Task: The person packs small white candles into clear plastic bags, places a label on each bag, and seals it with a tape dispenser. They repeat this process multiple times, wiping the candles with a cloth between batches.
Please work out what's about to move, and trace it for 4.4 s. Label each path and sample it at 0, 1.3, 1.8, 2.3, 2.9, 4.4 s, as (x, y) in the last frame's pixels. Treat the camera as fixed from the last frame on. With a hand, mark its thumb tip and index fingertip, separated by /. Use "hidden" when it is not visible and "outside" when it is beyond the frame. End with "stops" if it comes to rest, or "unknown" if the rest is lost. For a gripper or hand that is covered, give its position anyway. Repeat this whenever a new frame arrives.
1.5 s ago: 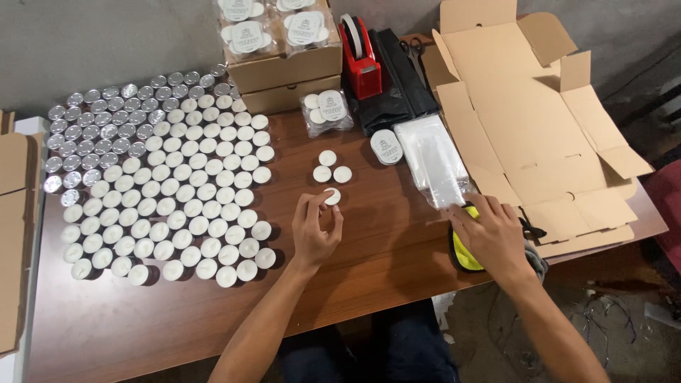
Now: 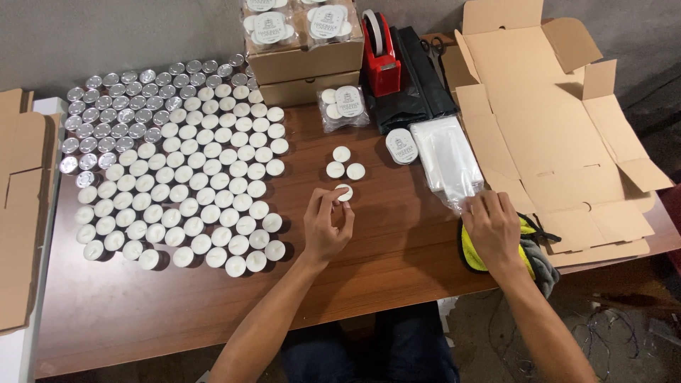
clear plastic bag: (454, 170) (453, 172) (454, 173) (456, 174) (456, 180) (352, 192)
left hand: (343, 203)/(349, 191) (344, 209)/(356, 199) (347, 212)/(359, 202) (347, 211)/(359, 201) (360, 223)/(372, 218) (337, 191)/(345, 184)
right hand: (466, 201)/(473, 204) (475, 217)/(468, 215) (480, 219)/(472, 217) (481, 220)/(469, 215) (503, 224)/(485, 216) (373, 175)/(382, 179)

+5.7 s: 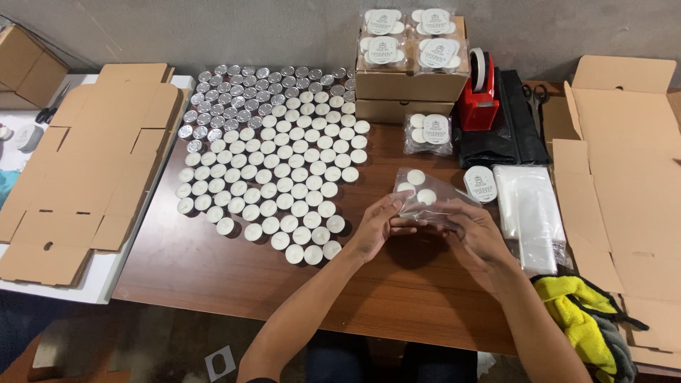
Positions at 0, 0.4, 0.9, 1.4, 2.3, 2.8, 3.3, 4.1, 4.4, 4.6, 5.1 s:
white tealight candle: (409, 210) (409, 210) (409, 210) (409, 210) (423, 213) (421, 203) (416, 195) (405, 189) (388, 179) (393, 181) (386, 180)
white tealight candle: (427, 197) (427, 197) (427, 197) (427, 197) (427, 197) (427, 197) (427, 197) (427, 197) (427, 197) (427, 197) (460, 201)
clear plastic bag: (431, 199) (425, 206) (398, 202) (399, 200) (401, 203) (412, 210) (413, 212) (410, 212) (403, 200) stops
left hand: (401, 202)/(412, 192) (394, 205)/(406, 191) (387, 191)/(393, 174) (388, 195)/(390, 178) (394, 195)/(398, 181) (405, 209)/(408, 196) (408, 214)/(409, 202) (412, 213)/(414, 202) (404, 197)/(402, 183) (399, 203)/(401, 199) (401, 196)/(405, 189)
right hand: (447, 215)/(434, 203) (433, 231)/(423, 194) (449, 207)/(438, 199) (417, 225)/(427, 218) (424, 224)/(432, 205) (422, 216)/(432, 211) (432, 224)/(425, 204) (445, 228)/(421, 199) (456, 208)/(454, 196) (437, 208)/(436, 189) (452, 213)/(466, 193)

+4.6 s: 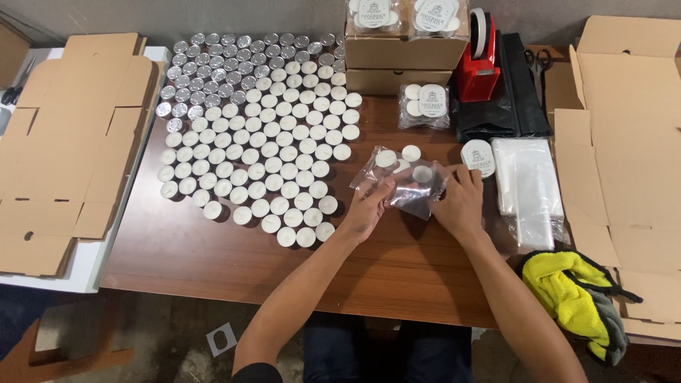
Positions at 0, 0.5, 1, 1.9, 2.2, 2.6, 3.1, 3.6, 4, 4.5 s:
white tealight candle: (385, 159) (378, 158) (397, 168) (395, 167) (395, 166) (372, 151) (362, 146) (375, 154) (375, 153) (393, 166)
white tealight candle: (422, 173) (456, 179) (428, 189) (414, 173) (415, 173) (392, 156) (383, 149) (395, 158) (395, 160) (413, 173)
white tealight candle: (401, 167) (401, 167) (401, 167) (401, 167) (401, 167) (401, 167) (411, 179) (420, 190) (438, 183) (419, 194)
clear plastic bag: (398, 182) (394, 180) (409, 191) (409, 189) (410, 189) (392, 172) (383, 167) (392, 173) (392, 174) (411, 187)
left hand: (392, 182)/(393, 178) (394, 175)/(398, 167) (413, 187)/(410, 187) (406, 192)/(406, 179) (405, 191)/(405, 178) (386, 172)/(383, 159) (378, 166)/(372, 164) (386, 176)/(380, 173) (392, 170)/(387, 169) (408, 194)/(405, 176)
right hand: (431, 185)/(431, 165) (447, 190)/(462, 169) (426, 204)/(431, 178) (427, 196)/(428, 180) (428, 194)/(431, 187) (449, 181)/(447, 174) (414, 198)/(420, 188) (421, 199)/(434, 183) (435, 197)/(448, 176) (424, 205)/(424, 178)

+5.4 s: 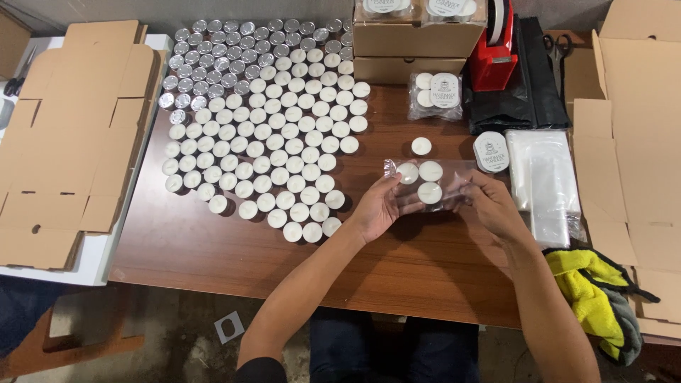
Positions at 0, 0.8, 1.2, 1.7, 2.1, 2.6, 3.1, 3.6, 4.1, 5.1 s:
white tealight candle: (406, 172) (409, 172) (404, 172) (371, 153) (383, 162) (396, 169) (401, 178) (398, 178) (398, 177) (417, 198)
white tealight candle: (430, 171) (434, 171) (427, 166) (392, 142) (404, 152) (420, 164) (424, 174) (422, 172) (421, 169) (420, 182)
white tealight candle: (429, 193) (412, 196) (408, 195) (380, 175) (390, 184) (400, 193) (404, 201) (403, 200) (402, 199) (442, 201)
white tealight candle: (421, 146) (421, 146) (421, 146) (421, 146) (443, 145) (463, 176) (443, 188) (433, 193) (425, 191) (444, 185)
clear plastic bag: (429, 185) (434, 185) (431, 182) (402, 156) (413, 166) (423, 179) (426, 187) (425, 187) (424, 183) (432, 177)
left hand: (401, 171)/(408, 170) (400, 174)/(411, 171) (403, 173)/(414, 168) (361, 153)/(382, 149) (376, 162)/(392, 154) (392, 176)/(402, 166) (399, 181)/(406, 174) (403, 181)/(407, 172) (401, 185)/(404, 170) (412, 178)/(411, 162)
right hand: (459, 186)/(446, 190) (509, 175)/(439, 188) (505, 176)/(439, 175) (436, 167)/(439, 154) (441, 156)/(453, 140) (469, 192)/(461, 168) (453, 204)/(447, 175) (447, 188)/(434, 171) (465, 176)/(445, 177) (449, 169)/(442, 163)

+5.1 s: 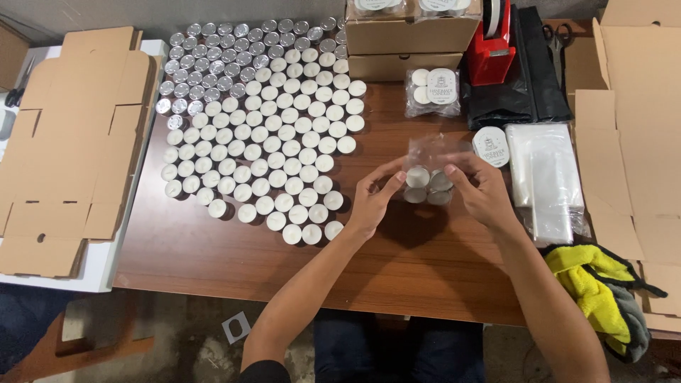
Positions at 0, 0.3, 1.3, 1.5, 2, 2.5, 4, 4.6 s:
white printed label: (491, 146) (491, 146) (491, 146) (491, 146) (491, 146) (491, 146) (490, 146) (502, 129)
left hand: (408, 173)/(408, 157) (396, 169)/(404, 162) (407, 175)/(406, 167) (401, 172)/(401, 169) (401, 175)/(396, 167) (400, 177)/(397, 170) (403, 173)/(410, 163) (402, 176)/(409, 166)
right hand: (446, 163)/(439, 157) (451, 156)/(444, 158) (446, 163)/(450, 162) (448, 167)/(455, 169) (447, 166)/(454, 164) (450, 170)/(463, 155) (482, 163)/(490, 155) (503, 126)/(520, 114)

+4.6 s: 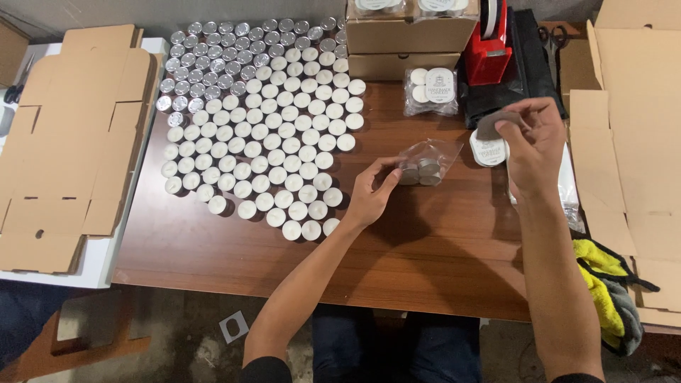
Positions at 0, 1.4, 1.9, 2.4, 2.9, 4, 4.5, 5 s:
white printed label: (497, 126) (423, 159) (418, 169) (416, 175) (415, 176) (421, 177) stops
right hand: (498, 123)/(514, 110) (438, 151)/(431, 137) (441, 163)/(431, 166) (414, 187)/(429, 185) (410, 194)/(426, 183) (446, 167)/(442, 159) stops

